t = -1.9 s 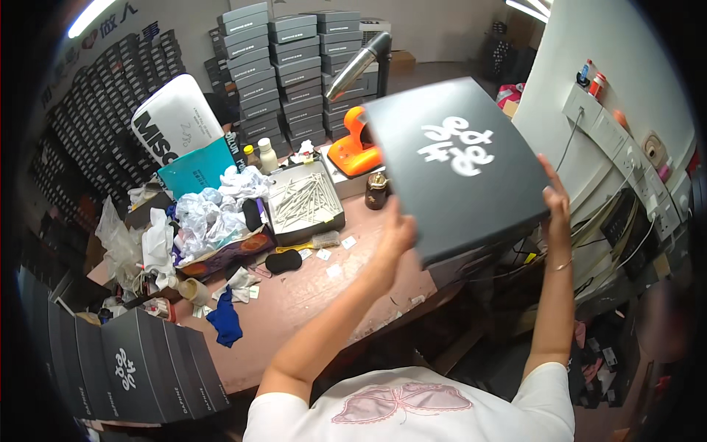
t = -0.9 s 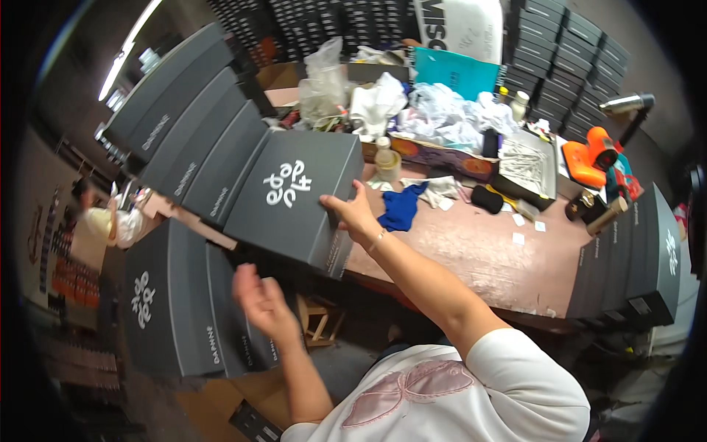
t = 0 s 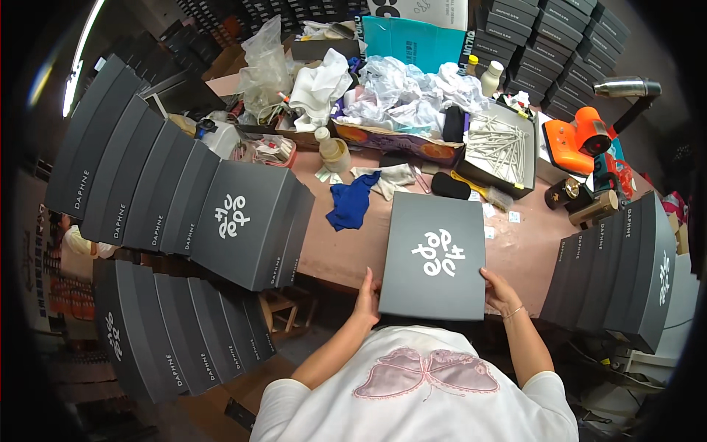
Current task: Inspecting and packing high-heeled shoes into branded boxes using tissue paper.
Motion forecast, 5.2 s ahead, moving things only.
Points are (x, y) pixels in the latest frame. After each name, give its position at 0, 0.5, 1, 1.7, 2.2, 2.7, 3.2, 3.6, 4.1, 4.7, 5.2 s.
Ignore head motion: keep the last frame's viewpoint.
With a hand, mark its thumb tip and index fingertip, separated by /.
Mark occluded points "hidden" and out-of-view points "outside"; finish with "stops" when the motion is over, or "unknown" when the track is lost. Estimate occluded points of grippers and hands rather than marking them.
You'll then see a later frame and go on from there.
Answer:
gray shoe box lid: (435, 255) (363, 235) (344, 235) stops
champagne satin high-heeled shoe: hidden hidden hidden hidden hidden hidden hidden hidden (448, 265) (447, 273) (507, 292)
champagne satin high-heeled shoe: hidden hidden hidden (418, 260) (418, 260) (455, 242) (535, 271) stops
white shoe dust bag: hidden hidden hidden hidden hidden hidden hidden hidden (444, 273) (443, 274) (503, 290)
white shoe dust bag: hidden hidden hidden (421, 258) (421, 258) (453, 234) (540, 274) stops
white ribbed foam sheet: hidden (434, 252) (431, 253) (390, 235) (373, 229) (371, 231) (416, 254) (396, 242) (518, 269) (518, 269) (494, 259)
left hand: (366, 268)/(392, 277) (330, 271)/(323, 227) (428, 330)/(432, 317) (359, 245)/(366, 243) (401, 235)/(401, 219) (391, 236)/(388, 213) (391, 240)/(371, 218) (369, 248)/(371, 242) (410, 273)/(408, 263) (398, 269)/(398, 260) (426, 272)/(419, 269)
right hand: (481, 269)/(472, 272) (359, 279)/(355, 261) (457, 269)/(463, 265) (429, 280)/(432, 266) (417, 260)/(412, 245) (456, 240)/(453, 232) (503, 264)/(503, 241) (389, 288)/(389, 264) (507, 343)/(503, 353) (448, 279)/(447, 278) (497, 303)/(496, 300)

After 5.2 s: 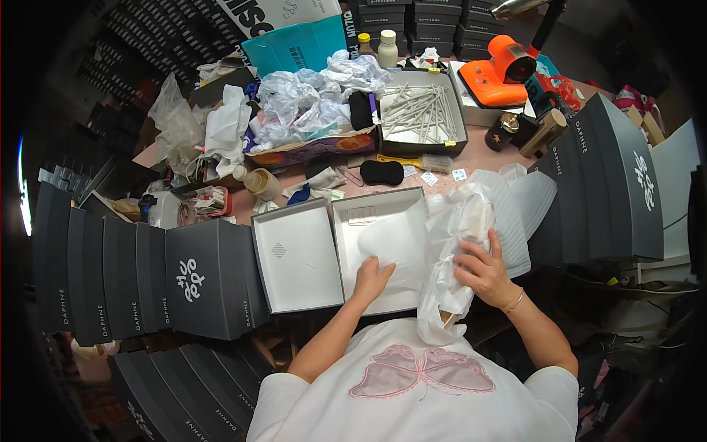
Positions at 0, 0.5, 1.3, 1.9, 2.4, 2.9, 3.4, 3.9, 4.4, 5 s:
gray shoe box base: (384, 251) (384, 251) (389, 255) (408, 245) (392, 250) stops
champagne satin high-heeled shoe: (461, 265) (376, 262) (368, 259) (368, 259) (368, 259) (379, 272) (376, 316) (392, 310) (381, 287) (443, 272)
white shoe dust bag: (455, 265) (376, 266) (371, 268) (371, 268) (371, 268) (376, 275) (372, 313) (392, 310) (330, 273) (358, 248)
white ribbed foam sheet: (442, 232) (356, 253) (362, 252) (374, 255) (383, 264) stops
left hand: (389, 263)/(381, 262) (299, 255)/(291, 250) (360, 263)/(344, 245) (358, 260)/(374, 250) (351, 262)/(338, 248) (349, 242)/(348, 226) (348, 268)/(362, 264) (368, 264)/(382, 263) (268, 222)/(279, 206) (387, 246)/(400, 240)
right hand: (465, 273)/(462, 271) (383, 270)/(387, 270) (431, 246)/(443, 217) (481, 229)/(466, 220) (418, 254)/(423, 229) (410, 261)/(397, 236) (422, 323)/(419, 314) (420, 285)/(426, 274) (420, 286)/(419, 275) (461, 273)/(456, 254)

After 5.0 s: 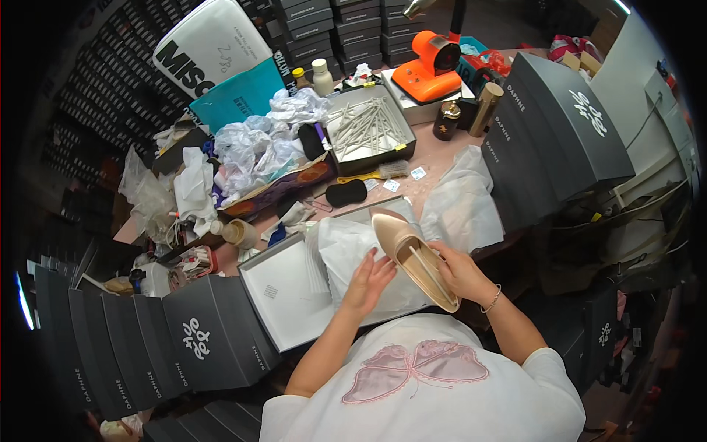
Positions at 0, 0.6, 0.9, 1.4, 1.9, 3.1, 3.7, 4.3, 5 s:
champagne satin high-heeled shoe: (414, 260) (353, 249) (299, 276) (333, 304) (355, 308) (348, 307) (322, 307) (301, 396) (285, 347)
left hand: (366, 258)/(378, 250) (373, 267)/(359, 248) (300, 273)/(308, 260) (316, 297)/(340, 276) (332, 299)/(358, 284) (326, 301)/(350, 285) (350, 273)/(333, 262) (353, 325)/(318, 302) (277, 274)/(299, 268)
right hand: (442, 260)/(432, 245) (379, 267)/(381, 262) (385, 237)/(385, 227) (341, 282)/(337, 280) (357, 289)/(356, 286) (358, 297)/(358, 292) (348, 226)/(330, 233) (366, 284)/(335, 270) (383, 343)/(348, 315)

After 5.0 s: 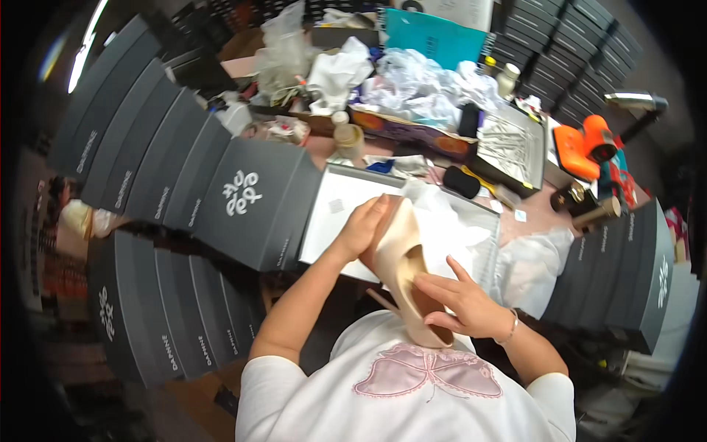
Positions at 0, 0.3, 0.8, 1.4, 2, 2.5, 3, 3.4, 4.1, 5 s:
champagne satin high-heeled shoe: (405, 269) (397, 285) (396, 275) (393, 266) (394, 274) (396, 275) (396, 281) (385, 277) (391, 272) (410, 270)
white toe insert: (473, 236) (473, 236) (473, 236) (481, 230) (400, 256) (405, 259) (405, 259) (395, 253) (400, 252) (419, 252)
left hand: (383, 197)/(400, 208) (379, 224)/(395, 239) (371, 229)/(384, 227) (373, 233)/(411, 241) (382, 253)/(411, 259) (404, 261)/(414, 267) (399, 264)/(411, 263) (391, 268)/(406, 269) (394, 266)/(403, 263) (413, 267)/(413, 254)
right hand: (428, 324)/(420, 279) (386, 276)/(389, 268) (397, 271)/(393, 266) (476, 238)/(477, 232) (442, 260)/(442, 237) (449, 260)/(446, 249) (405, 252)/(403, 217) (451, 233)/(451, 209) (452, 223)/(455, 217) (425, 265)/(424, 255)

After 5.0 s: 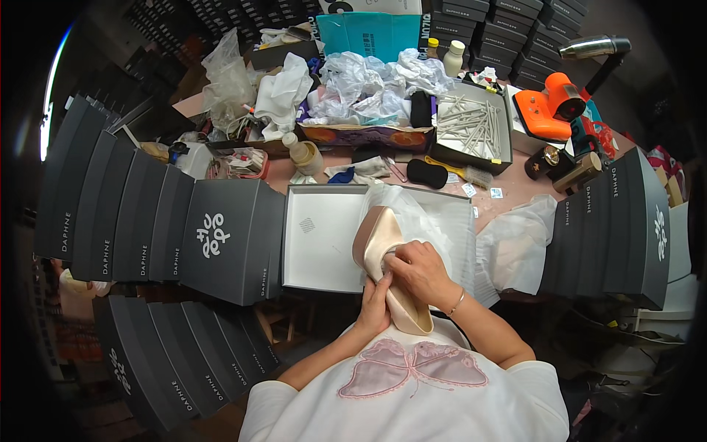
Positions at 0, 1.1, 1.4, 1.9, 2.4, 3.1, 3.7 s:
champagne satin high-heeled shoe: (393, 271) (394, 273) (373, 269) (326, 235) stops
champagne satin high-heeled shoe: (517, 246) (517, 246) (517, 246) (515, 241) (519, 219) (398, 228) (497, 242)
white shoe dust bag: (517, 244) (517, 244) (517, 244) (514, 237) (524, 201) (358, 242) (358, 203)
white toe insert: (390, 256) (390, 255) (377, 249) hidden hidden hidden hidden
left hand: (387, 272)/(387, 259) (393, 284)/(404, 275) (371, 278)/(381, 267) (393, 252)/(385, 225) (474, 267)/(473, 245) (329, 224)/(354, 210) (307, 209)/(311, 191)
right hand: (398, 268)/(393, 260) (397, 257)/(401, 208) (382, 258)/(394, 201) (506, 245)/(526, 246) (504, 241)/(531, 209) (449, 263)/(454, 239) (530, 271)/(524, 259)

